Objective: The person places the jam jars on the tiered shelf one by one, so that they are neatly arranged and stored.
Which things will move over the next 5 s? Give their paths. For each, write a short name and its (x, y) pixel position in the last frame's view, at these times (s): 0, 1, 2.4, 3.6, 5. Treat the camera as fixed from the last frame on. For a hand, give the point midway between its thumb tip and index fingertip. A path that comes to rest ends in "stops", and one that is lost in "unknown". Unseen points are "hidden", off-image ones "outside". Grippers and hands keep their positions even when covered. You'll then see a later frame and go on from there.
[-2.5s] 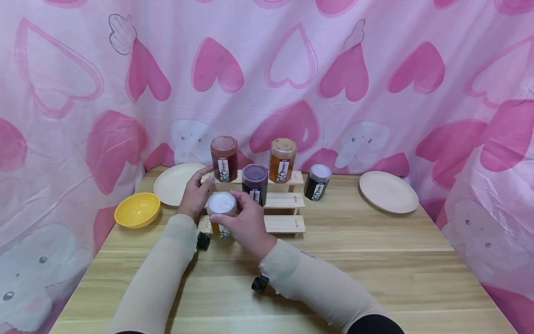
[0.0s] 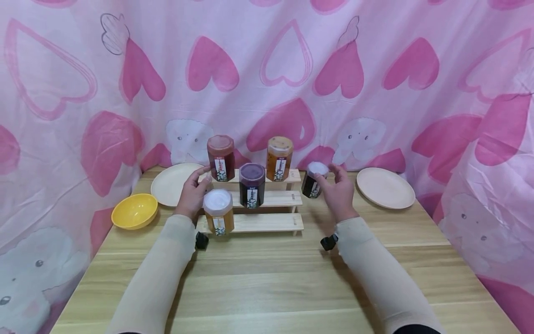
dark jam jar with white lid: (315, 180) (315, 180) (306, 207) (283, 213) (282, 212)
right hand: (324, 168) (319, 170) (309, 196) (284, 201) (281, 203)

